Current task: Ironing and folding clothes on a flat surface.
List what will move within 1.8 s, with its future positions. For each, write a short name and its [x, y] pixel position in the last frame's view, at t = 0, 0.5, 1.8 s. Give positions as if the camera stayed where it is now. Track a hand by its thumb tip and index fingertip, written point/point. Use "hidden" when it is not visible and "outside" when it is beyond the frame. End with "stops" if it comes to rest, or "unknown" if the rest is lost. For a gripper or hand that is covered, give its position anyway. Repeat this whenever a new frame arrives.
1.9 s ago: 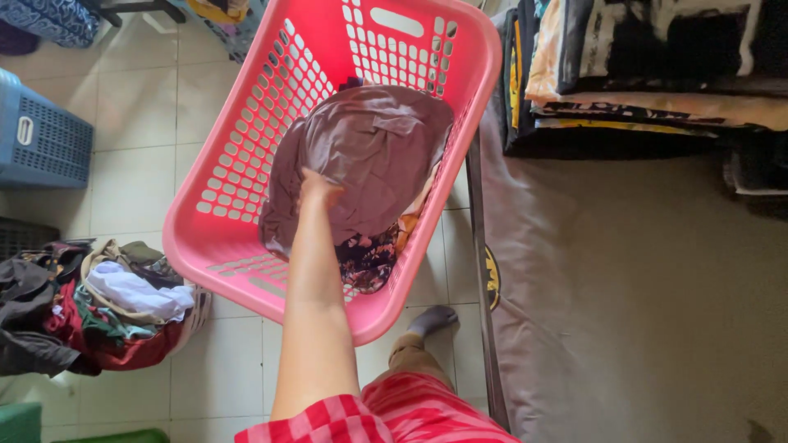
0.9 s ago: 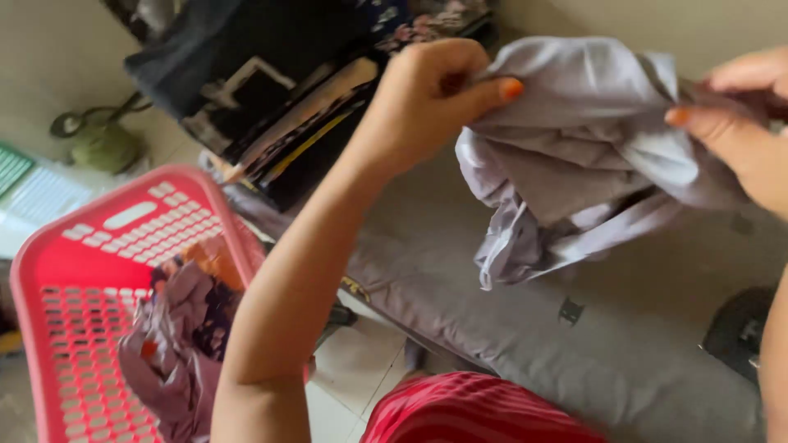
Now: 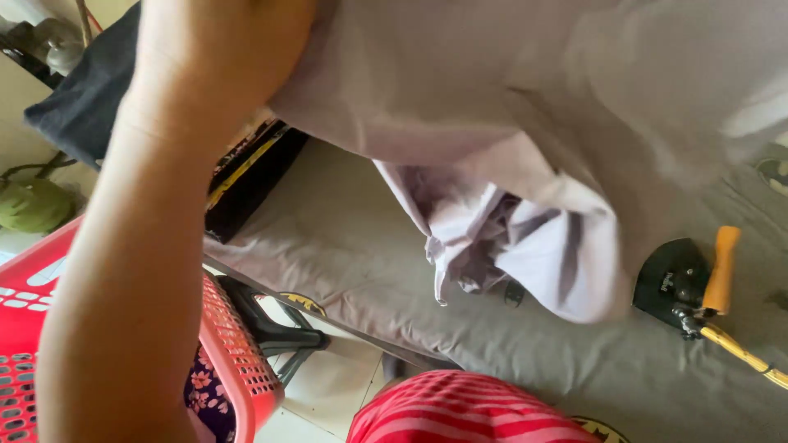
light gray pillowcase with triangles: [529, 123] [522, 169] [468, 211]
left hand: [352, 18]/[348, 4] [382, 33]/outside [383, 260]/[376, 265]

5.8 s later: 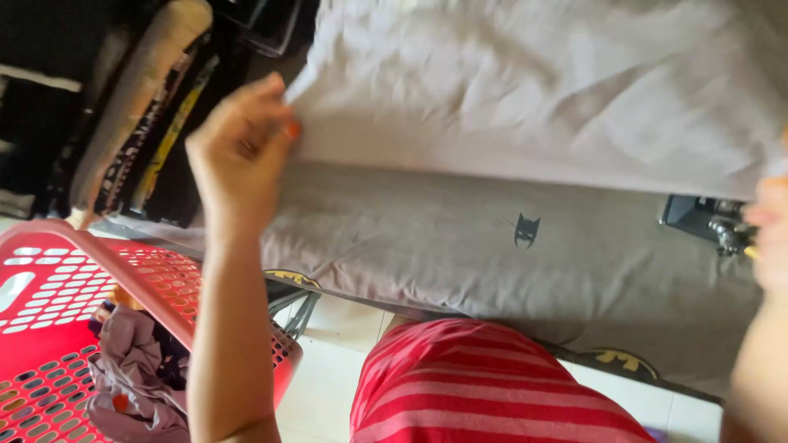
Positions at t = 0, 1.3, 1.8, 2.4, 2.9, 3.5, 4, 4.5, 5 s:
light gray pillowcase with triangles: [529, 86] [417, 140] [402, 130] [412, 152] [443, 149] [455, 141] [520, 125] [614, 162] [700, 122]
black iron with orange handle: [714, 221] [719, 156] [405, 249] [380, 248] [670, 222] [750, 245] stops
left hand: [290, 135]/[286, 111] [332, 228]/[332, 236] [328, 230]/[331, 242] [332, 237]/[332, 245] [328, 249]/[330, 255] [335, 189]/[336, 205] [319, 126]/[326, 143] [313, 89]/[299, 59] [281, 60]/outside
right hand: [743, 193]/[747, 179] [745, 112]/[752, 136] [432, 250]/[448, 230] [405, 242]/[430, 232] [700, 205]/[720, 227] [577, 168]/[584, 188] [735, 185]/[730, 175] outside outside

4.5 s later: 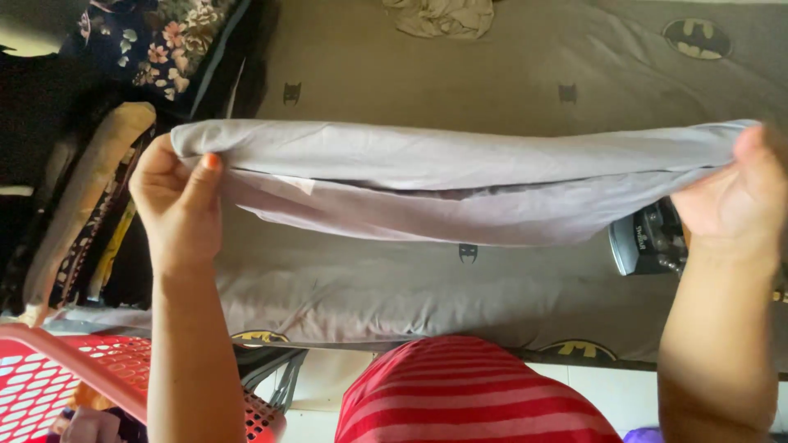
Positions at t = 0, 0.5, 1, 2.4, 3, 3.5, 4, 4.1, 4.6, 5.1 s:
light gray pillowcase with triangles: [456, 178] [481, 140] [492, 69] [448, 231] [446, 233] [449, 227] [447, 234] [447, 237] [465, 244] [475, 200]
left hand: [215, 161]/[201, 141] [167, 144]/[154, 90] [226, 53]/outside [346, 291]/[344, 273] [378, 329]/[381, 324] [355, 283]/[356, 269] [324, 309]/[318, 316] [319, 330]/[314, 325] [358, 157]/[349, 154] [372, 82]/[370, 72]
right hand: [750, 141]/[716, 118] outside [779, 52]/[733, 15] [531, 298]/[531, 280] [492, 320]/[502, 320] [511, 314]/[512, 308] [563, 314]/[571, 310] [569, 322]/[573, 310] [576, 129]/[576, 146] [607, 94]/[625, 70]

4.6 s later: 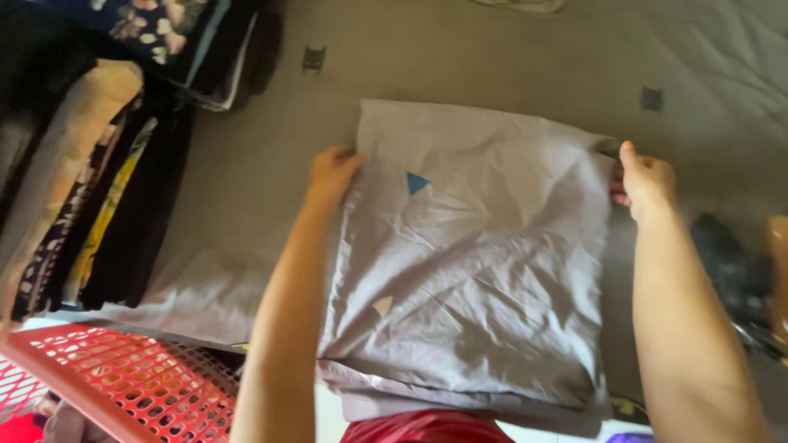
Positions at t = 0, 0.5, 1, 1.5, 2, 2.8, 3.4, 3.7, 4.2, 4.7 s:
light gray pillowcase with triangles: [474, 265] [491, 222] [456, 225] [444, 226] [438, 232] [452, 239] [443, 250] [448, 250] [433, 243] [433, 249]
black iron with orange handle: [739, 273] [739, 273] [739, 273] [739, 273] [739, 273] [739, 273] [704, 241] [701, 227] [385, 228] [348, 249]
left hand: [358, 161]/[348, 152] [378, 77]/[375, 62] [300, 304]/[300, 290] [303, 311]/[300, 313] [309, 317]/[305, 315] [308, 319]/[304, 317] [299, 302]/[285, 295] [310, 293]/[303, 290] [309, 286]/[303, 287] [291, 274]/[282, 258]
right hand: [627, 145]/[622, 165] [676, 105]/[708, 78] [629, 333]/[627, 313] [570, 360]/[576, 363] [495, 366]/[512, 361] [577, 373]/[593, 368] [736, 239]/[775, 226] [725, 212]/[753, 220] [388, 222]/[417, 220] [358, 250]/[379, 239]

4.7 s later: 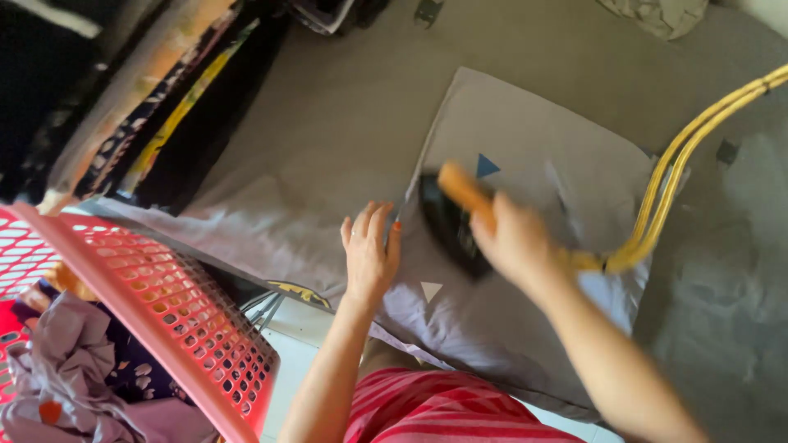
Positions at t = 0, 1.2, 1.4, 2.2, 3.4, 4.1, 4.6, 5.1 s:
light gray pillowcase with triangles: [523, 240] [523, 240] [523, 240] [523, 240] [511, 236] [515, 243] [515, 235] [488, 244]
black iron with orange handle: [459, 218] [585, 201] [592, 162] [532, 310] [541, 306] [533, 345] [406, 323] [713, 343]
left hand: [400, 226]/[394, 205] [416, 204]/[402, 203] [414, 204]/[398, 200] [350, 290]/[344, 285] [340, 308]/[345, 314] [335, 332]/[339, 330] [330, 329]/[331, 324] [323, 342]/[327, 330]
right hand: [476, 223]/[498, 218] [611, 199]/[624, 217] [613, 153]/[632, 164] [548, 328]/[566, 330] [551, 313]/[569, 315] [550, 352]/[579, 345] [405, 348]/[422, 331] [735, 338]/[765, 365]

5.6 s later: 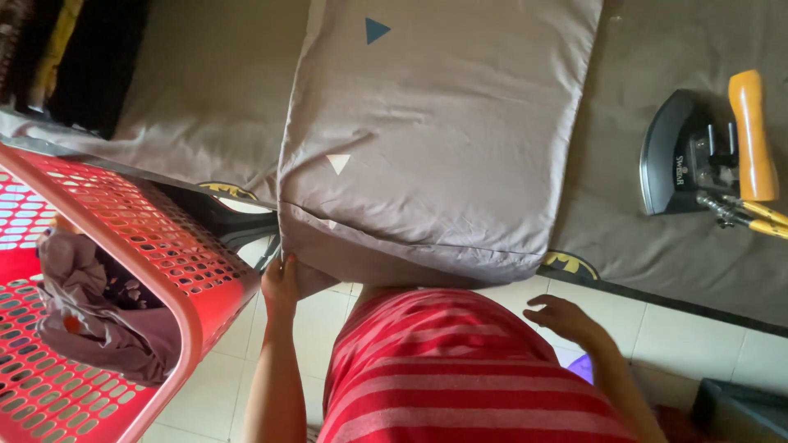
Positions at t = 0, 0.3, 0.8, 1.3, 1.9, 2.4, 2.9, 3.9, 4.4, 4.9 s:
light gray pillowcase with triangles: [431, 129] [441, 140] [404, 163] [356, 272] [460, 145] [463, 141] [454, 125] [463, 116] [494, 55] [505, 3]
left hand: [294, 257]/[291, 277] [291, 268]/[286, 283] [244, 300]/[242, 310] [156, 389]/[173, 361] [229, 190]/[229, 184] [318, 16]/[330, 15] [365, 95]/[356, 59] [310, 151]/[306, 156] outside outside
right hand: [528, 314]/[530, 307] [496, 297]/[510, 273] [501, 340]/[503, 336] unknown

